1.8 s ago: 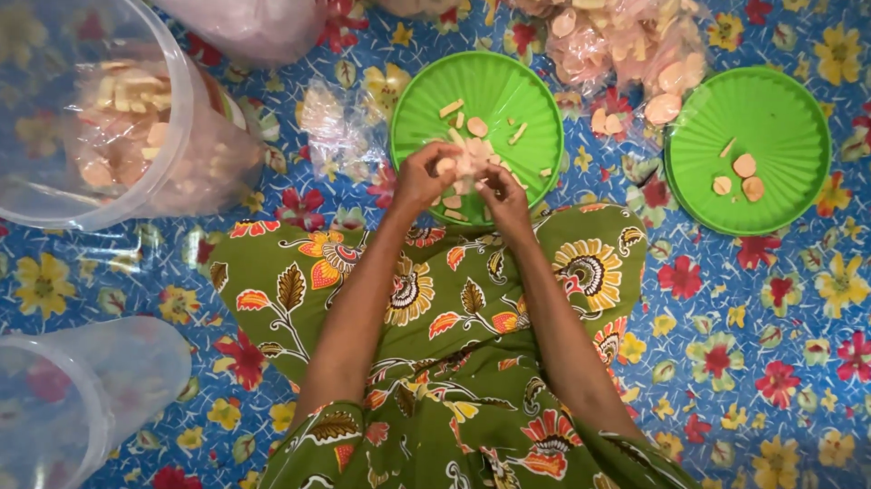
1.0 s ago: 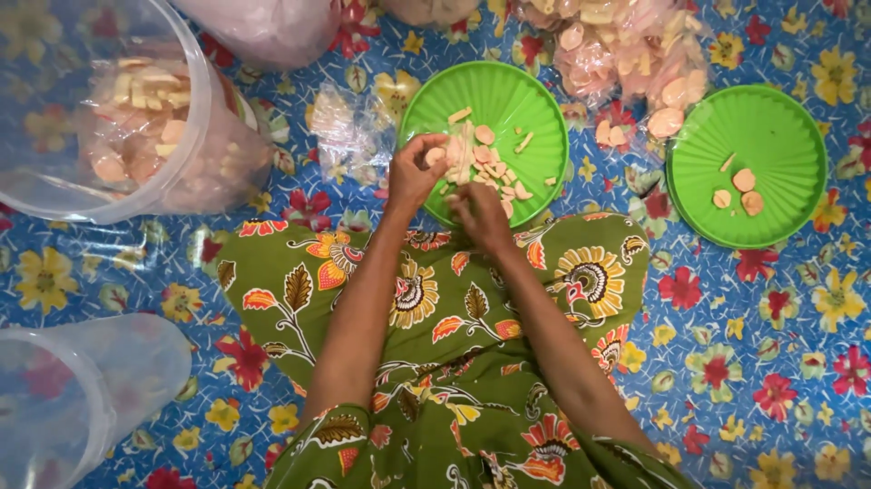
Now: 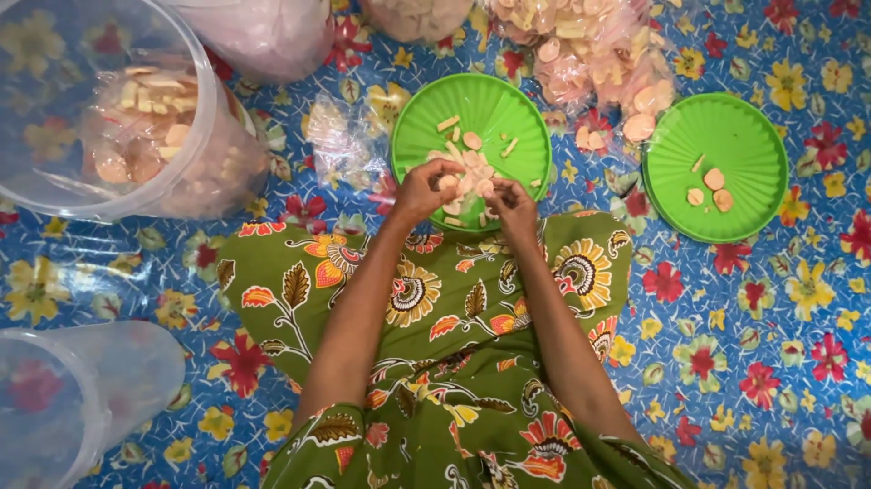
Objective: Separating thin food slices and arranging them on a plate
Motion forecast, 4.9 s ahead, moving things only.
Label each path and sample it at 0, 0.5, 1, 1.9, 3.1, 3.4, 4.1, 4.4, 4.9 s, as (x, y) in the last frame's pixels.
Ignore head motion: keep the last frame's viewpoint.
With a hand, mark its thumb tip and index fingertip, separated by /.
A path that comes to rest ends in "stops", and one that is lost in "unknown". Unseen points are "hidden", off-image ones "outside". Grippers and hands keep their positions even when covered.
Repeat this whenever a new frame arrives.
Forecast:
small clear plastic bag of snack slices: (465, 179) (467, 178) (468, 171) (461, 192) (458, 198) (452, 194) (450, 191) (453, 198) (456, 210)
left hand: (460, 192)/(463, 166) (462, 196)/(464, 165) (466, 189)/(466, 161) (463, 201)/(465, 169) (454, 178)/(454, 172) (449, 176)/(449, 171) (448, 169)/(451, 167) (455, 179)/(457, 175) (461, 197)/(464, 191)
right hand: (485, 193)/(493, 181) (487, 188)/(493, 179) (482, 189)/(495, 172) (475, 191)/(481, 170) (475, 191)/(475, 186) (486, 171)/(488, 162) (471, 172)/(479, 162) (478, 187)/(485, 178) (471, 201)/(477, 193)

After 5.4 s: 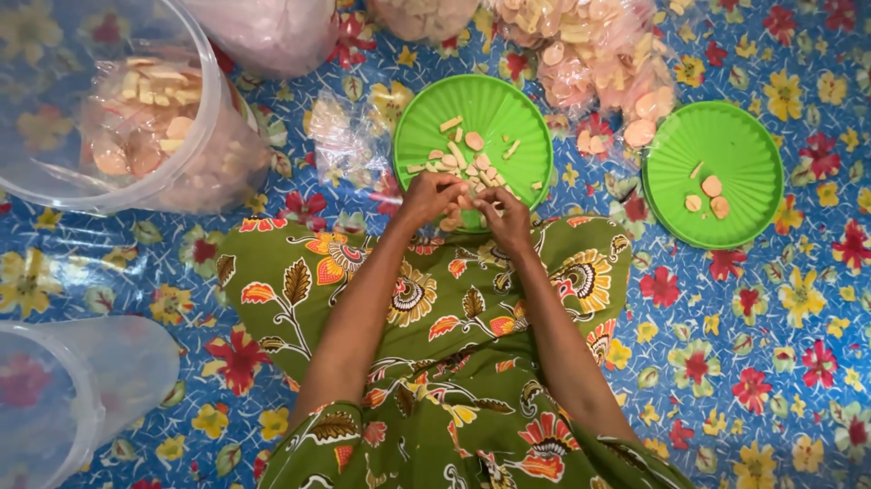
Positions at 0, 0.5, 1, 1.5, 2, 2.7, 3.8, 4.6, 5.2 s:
left hand: (467, 191)/(468, 186) (465, 192)/(465, 183) (470, 187)/(469, 174) (464, 187)/(463, 185) (454, 175)/(456, 180) (450, 166)/(455, 175) (427, 145)/(429, 136) (363, 156)/(344, 140) (360, 161)/(365, 158)
right hand: (472, 203)/(476, 197) (477, 196)/(479, 193) (474, 191)/(476, 189) (471, 194)/(474, 194) (472, 200)/(480, 200) (478, 197)/(480, 202) (514, 156)/(512, 145) (502, 187)/(501, 180) (501, 187)/(500, 179)

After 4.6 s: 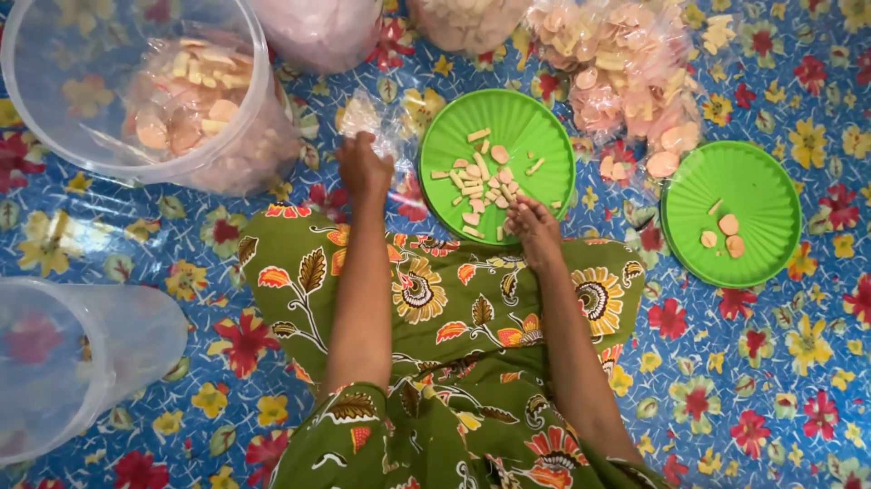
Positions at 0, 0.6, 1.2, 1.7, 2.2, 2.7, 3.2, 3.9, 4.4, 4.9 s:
small clear plastic bag: (365, 125) (364, 132) (477, 169) (492, 188) (507, 186) (493, 190) (484, 205) (489, 198) (488, 202) (489, 207)
left hand: (389, 160)/(373, 142) (386, 164)/(391, 163) (465, 170)/(464, 161) (486, 188)/(486, 178) (422, 147)/(405, 117) (473, 191)/(476, 163) (474, 197)/(479, 168) (452, 173)/(454, 148) (493, 202)/(494, 197) (485, 204)/(484, 200)
right hand: (522, 206)/(522, 198) (521, 205)/(521, 197) (502, 210)/(508, 190) (500, 204)/(493, 201) (509, 203)/(510, 201) (505, 211)/(510, 211) (495, 216)/(498, 209) (503, 205)/(503, 201) (493, 208)/(495, 206) (494, 208)/(501, 208)

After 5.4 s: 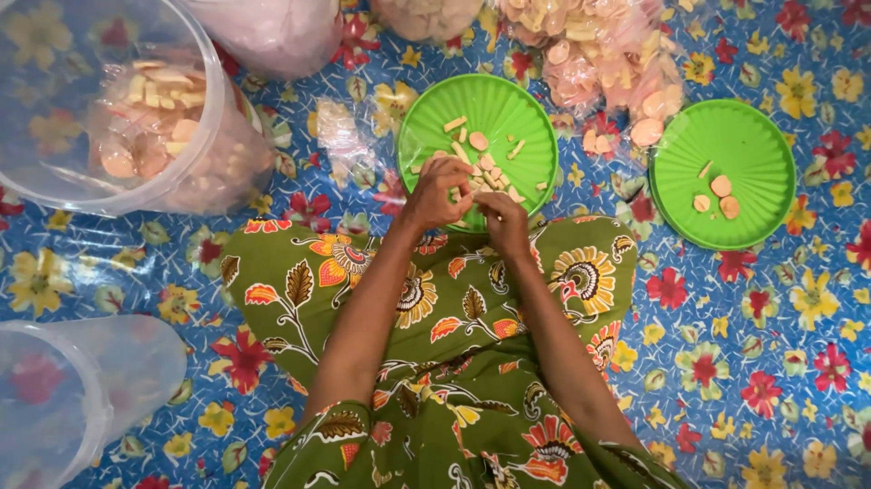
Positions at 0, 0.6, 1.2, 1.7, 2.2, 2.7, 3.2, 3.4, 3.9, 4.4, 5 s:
small clear plastic bag: (465, 187) (479, 181) (459, 157) (460, 159) (480, 176) (480, 186) (479, 188) (479, 188) (468, 170) (466, 160) (481, 187)
round pale pink snack slice: hidden hidden (497, 211) (497, 211) (497, 211) (497, 211) (497, 211) (497, 211) (497, 211) (494, 206) (490, 190)
left hand: (472, 199)/(462, 198) (474, 199)/(474, 176) (452, 165)/(449, 154) (453, 168)/(452, 158) (471, 186)/(473, 177) (471, 194)/(472, 185) (478, 199)/(478, 188) (479, 201)/(481, 186) (458, 177)/(463, 163) (460, 172)/(465, 157) (473, 199)/(478, 183)
right hand: (484, 204)/(472, 199) (491, 206)/(482, 198) (526, 180)/(529, 167) (498, 188)/(503, 182) (493, 189)/(496, 178) (494, 195)/(498, 186) (484, 200)/(490, 190) (485, 198)/(491, 190) (510, 185)/(513, 177) (487, 207)/(495, 204) (493, 193)/(501, 189)

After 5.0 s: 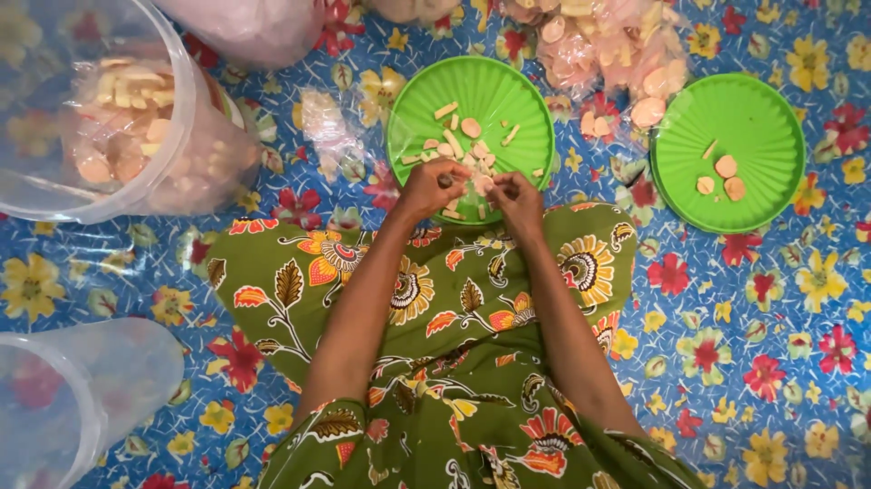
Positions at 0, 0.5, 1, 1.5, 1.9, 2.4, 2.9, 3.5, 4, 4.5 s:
small clear plastic bag: (474, 181) (473, 192) (473, 190) (474, 185) (436, 146) (435, 147) (453, 160) (463, 173) stops
round pale pink snack slice: (483, 183) (480, 192) (477, 190) (474, 185) (435, 150) (431, 149) (446, 164) hidden hidden hidden
bunch of pale yellow snack sticks: hidden hidden (469, 160) (469, 160) (469, 160) (464, 148) (481, 169) (480, 178) (467, 182) (463, 177)
left hand: (466, 193)/(470, 177) (469, 202)/(471, 185) (475, 199)/(477, 179) (476, 195)/(476, 175) (434, 149)/(429, 135) (435, 150)/(432, 136) (450, 165)/(450, 145) (460, 185)/(461, 164) (465, 197)/(469, 169) (470, 193)/(474, 170)
right hand: (486, 187)/(495, 181) (486, 193)/(491, 185) (485, 188)/(489, 180) (486, 183)/(489, 179) (483, 167)/(486, 159) (456, 161)/(460, 150) (491, 178)/(493, 170) (490, 185)/(494, 176) (482, 186)/(484, 178) (482, 184)/(489, 182)

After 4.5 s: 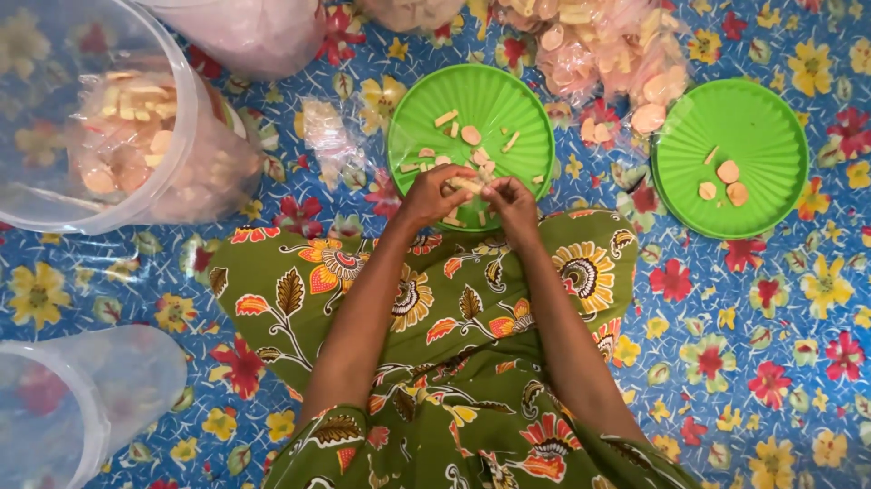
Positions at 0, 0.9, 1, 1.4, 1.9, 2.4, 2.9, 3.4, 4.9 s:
small clear plastic bag: (465, 186) (442, 161) (442, 162) (458, 179) (460, 189) (460, 193) (462, 190) (461, 178) (459, 200)
bunch of pale yellow snack sticks: (465, 183) (433, 151) (434, 154) (449, 171) (451, 182) (455, 190) (457, 184) (455, 177) hidden
left hand: (472, 200)/(476, 176) (441, 158)/(440, 139) (446, 161)/(445, 142) (455, 181)/(456, 158) (455, 194)/(463, 174) (464, 204)/(472, 178) (471, 197)/(478, 175) (468, 189)/(474, 164) (465, 189)/(465, 179)
right hand: (485, 190)/(491, 188) (453, 206)/(454, 193) (454, 205)/(455, 196) (481, 182)/(485, 174) (483, 190)/(486, 182) (477, 192)/(485, 183) (487, 184)/(489, 180) (474, 185)/(491, 169) (471, 193)/(474, 178)

